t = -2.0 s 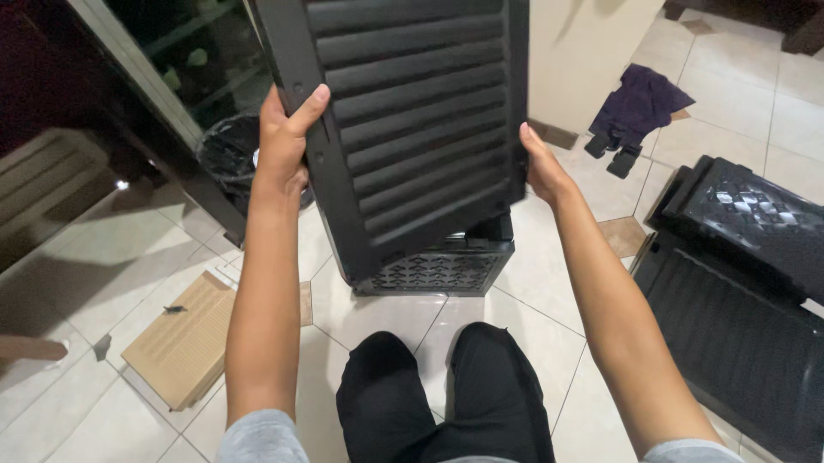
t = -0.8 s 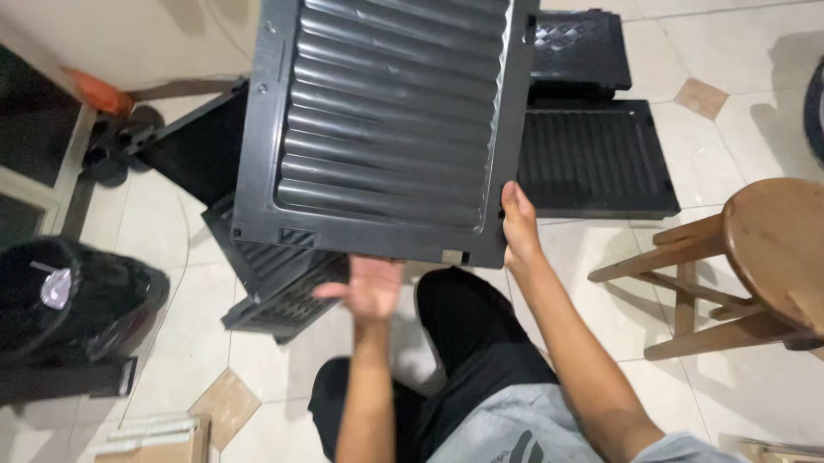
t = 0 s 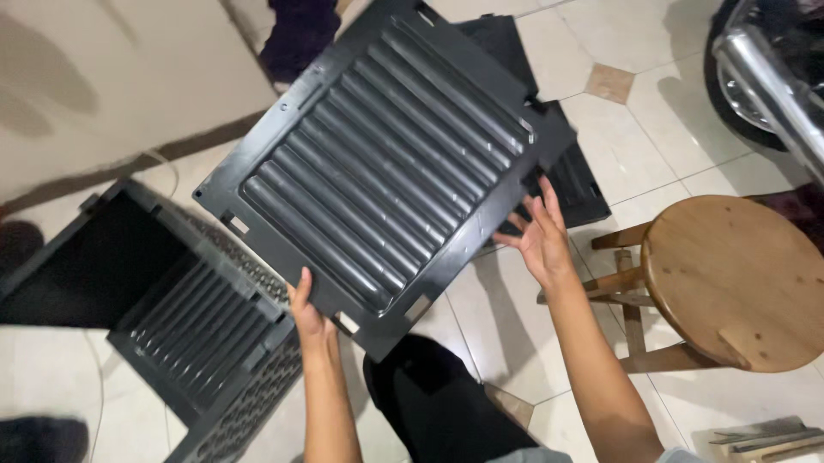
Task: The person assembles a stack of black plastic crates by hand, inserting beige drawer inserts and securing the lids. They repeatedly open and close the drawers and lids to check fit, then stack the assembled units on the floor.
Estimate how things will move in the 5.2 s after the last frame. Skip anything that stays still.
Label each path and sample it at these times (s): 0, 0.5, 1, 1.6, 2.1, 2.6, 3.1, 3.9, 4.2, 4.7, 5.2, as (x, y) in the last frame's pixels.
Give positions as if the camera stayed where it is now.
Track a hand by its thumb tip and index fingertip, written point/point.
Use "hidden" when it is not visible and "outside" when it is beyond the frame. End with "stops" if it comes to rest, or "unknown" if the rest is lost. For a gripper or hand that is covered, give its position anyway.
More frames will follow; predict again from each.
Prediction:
black ribbed plastic panel: (386, 174) (489, 177) (502, 203) (513, 207) (517, 206) (524, 189) (528, 177) stops
partly assembled black crate: (167, 309) (167, 309) (167, 309) (167, 309) (167, 309) (167, 309) (167, 309) (167, 309) (167, 309) (195, 357) (179, 381)
black lattice side panel: (247, 412) (247, 412) (247, 412) (247, 412) (247, 412) (247, 412) (247, 412) (247, 412) (247, 412) (289, 375) (267, 395)
left hand: (306, 271)/(299, 250) (397, 200)/(388, 186) (430, 239)/(408, 214) (440, 234)/(423, 214) (449, 265)/(434, 242) (454, 236)/(442, 217) (458, 226)/(446, 203) (364, 315)/(351, 293) (253, 432)/(233, 413) outside (323, 391)/(267, 379)
right hand: (537, 201)/(540, 176) (589, 234)/(607, 219) (587, 249)/(602, 240) (584, 254)/(590, 252) (575, 257)/(590, 259) (583, 233)/(595, 235) (580, 229)/(590, 230) (501, 253)/(499, 250) (413, 262)/(401, 255) (329, 315)/(321, 293) (321, 347)/(316, 315)

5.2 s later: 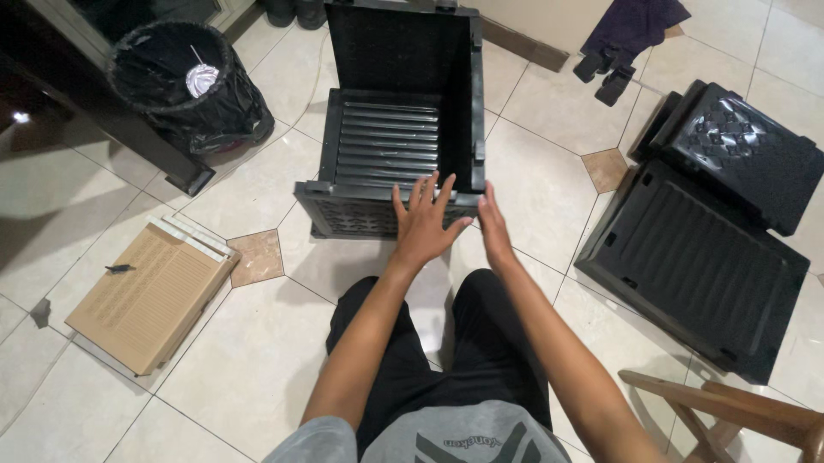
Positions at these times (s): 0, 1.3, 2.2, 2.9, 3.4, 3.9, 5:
partly assembled black crate: (399, 129) (408, 147) (436, 168) (440, 167) (445, 166) (445, 165) (456, 145)
black lattice side panel: (386, 212) (314, 185) (326, 170) (331, 170) (333, 169) (337, 172) (392, 233)
left hand: (472, 219)/(451, 175) (358, 191)/(345, 212) (348, 186)/(322, 160) (340, 182)/(343, 174) (334, 180)/(337, 174) (350, 184)/(351, 175) (395, 246)/(394, 224)
right hand: (483, 199)/(487, 183) (434, 222)/(434, 192) (401, 230)/(417, 210) (387, 246)/(415, 226) (392, 241)/(419, 222) (407, 240)/(435, 219) (496, 204)/(493, 175)

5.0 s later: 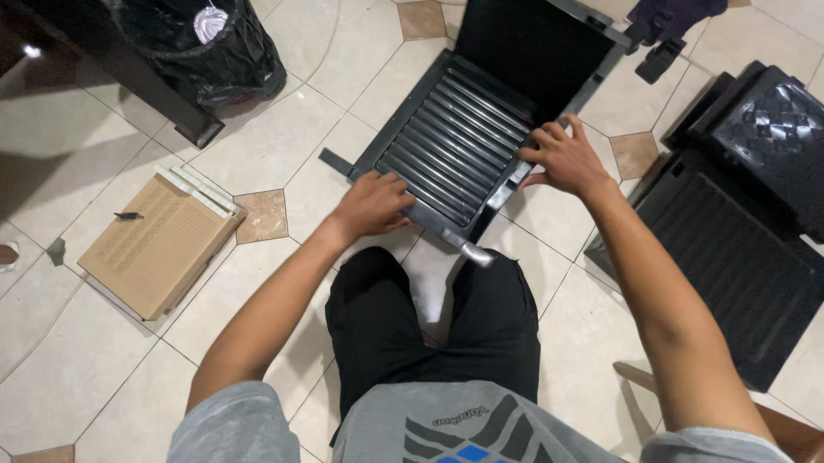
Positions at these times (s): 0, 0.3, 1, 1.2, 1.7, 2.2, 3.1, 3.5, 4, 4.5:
partly assembled black crate: (483, 122) (466, 121) (432, 128) (432, 128) (432, 128) (437, 111) (430, 109) (434, 108) (430, 104) (411, 134)
black lattice side panel: (406, 208) (420, 214) (451, 226) (450, 222) (458, 210) (464, 204) (470, 202) (473, 195) (473, 194) (463, 60)
left hand: (407, 225)/(408, 201) (433, 224)/(419, 206) (446, 229)/(442, 207) (421, 229)/(411, 196) (386, 241)/(376, 214) (385, 243)/(401, 218) (384, 234)/(402, 220) (386, 235)/(402, 220) (386, 228)/(404, 215) (386, 230)/(395, 211)
right hand: (518, 190)/(519, 159) (524, 169)/(510, 138) (437, 236)/(441, 191) (435, 237)/(438, 207) (460, 219)/(475, 199) (408, 227)/(416, 209) (412, 232)/(423, 225) (414, 225)/(421, 215) (416, 233)/(420, 219) (445, 60)/(486, 68)

